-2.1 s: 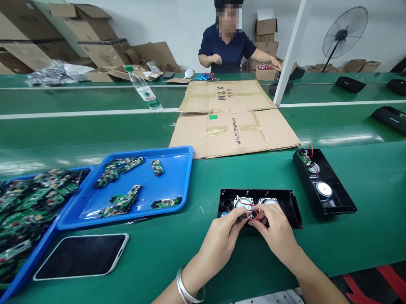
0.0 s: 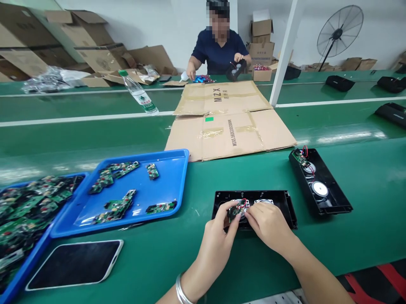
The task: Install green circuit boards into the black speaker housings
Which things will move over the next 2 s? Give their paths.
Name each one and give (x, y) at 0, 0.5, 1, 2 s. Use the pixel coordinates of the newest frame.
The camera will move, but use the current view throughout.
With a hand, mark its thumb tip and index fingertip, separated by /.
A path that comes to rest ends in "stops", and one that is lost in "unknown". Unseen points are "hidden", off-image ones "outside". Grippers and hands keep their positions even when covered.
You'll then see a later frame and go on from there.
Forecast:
green circuit board: (238, 210) (235, 216) (238, 213) (239, 222)
left hand: (239, 215)/(240, 205) (239, 219)/(244, 209) (235, 215)/(239, 209) (235, 208)/(229, 224)
right hand: (248, 212)/(249, 220) (247, 214)/(248, 221) (246, 214)/(247, 202) (250, 242)/(244, 194)

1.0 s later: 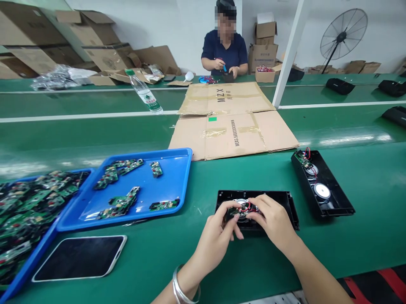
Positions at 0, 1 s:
green circuit board: (241, 212) (242, 221)
left hand: (238, 214)/(242, 208) (238, 207)/(232, 223)
right hand: (248, 213)/(249, 202) (252, 242)/(247, 194)

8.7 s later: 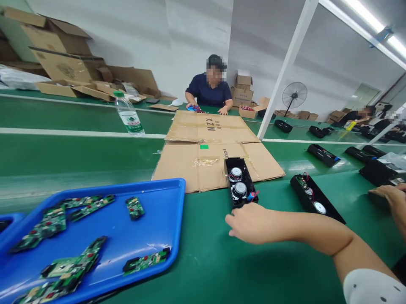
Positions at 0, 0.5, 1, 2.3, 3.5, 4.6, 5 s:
black speaker housing: (239, 182) (242, 187) (266, 220) (272, 228) stops
green circuit board: (147, 261) (147, 261) (147, 261) (226, 210) (241, 217) (243, 206) (238, 212)
right hand: (234, 228)/(236, 221) (258, 194)/(251, 194) (254, 238)/(256, 237) (246, 209)/(241, 205) (247, 214)/(250, 223) (249, 210)/(247, 216) (252, 215)/(247, 214)

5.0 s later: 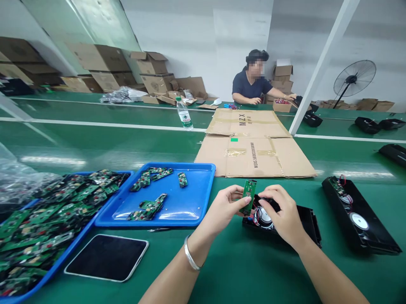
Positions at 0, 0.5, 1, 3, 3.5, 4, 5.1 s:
green circuit board: (249, 197) (249, 196) (248, 221) (258, 225) (261, 210) (267, 213) (271, 221)
left hand: (255, 198)/(250, 196) (256, 199)/(245, 201) (259, 215)/(260, 220) (266, 218)/(264, 209) (265, 212)/(262, 207) (268, 214)/(269, 206) (271, 220)/(279, 224)
right hand: (261, 201)/(256, 200) (254, 213)/(254, 220) (254, 220)/(254, 227) unknown

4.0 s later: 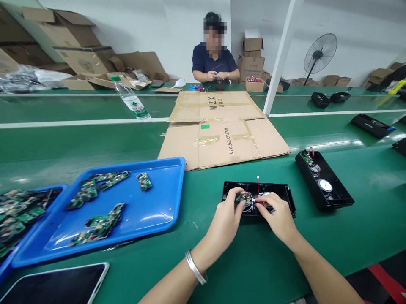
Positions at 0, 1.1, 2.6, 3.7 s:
left hand: (244, 201)/(244, 192) (246, 206)/(254, 208) (246, 207)/(254, 198) (245, 204)/(250, 198)
right hand: (258, 202)/(255, 202) (254, 207)/(251, 203) (256, 204)/(254, 207) (268, 198)/(268, 188)

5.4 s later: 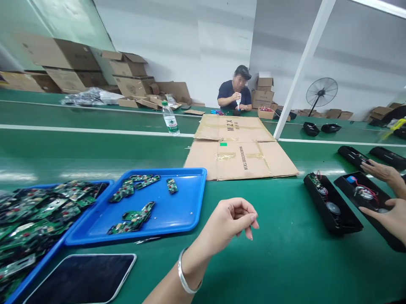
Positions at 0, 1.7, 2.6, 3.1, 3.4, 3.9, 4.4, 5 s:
black speaker housing: (371, 207) (381, 218) hidden hidden hidden hidden hidden hidden
black speaker housing: hidden hidden hidden hidden hidden (248, 143) (249, 143) (253, 186)
left hand: (260, 215)/(254, 220) (257, 204)/(252, 210) (254, 206)/(251, 211) (254, 206)/(251, 210) (255, 207)/(252, 210) (248, 199)/(248, 202) (246, 161)/(246, 150) (233, 199)/(230, 209)
right hand: (361, 204)/(386, 207) (248, 207)/(245, 206) (250, 207)/(247, 211) (251, 206)/(249, 211) (251, 206)/(249, 211) (251, 206)/(247, 205) (261, 194)/(257, 199) (279, 186)/(276, 185)

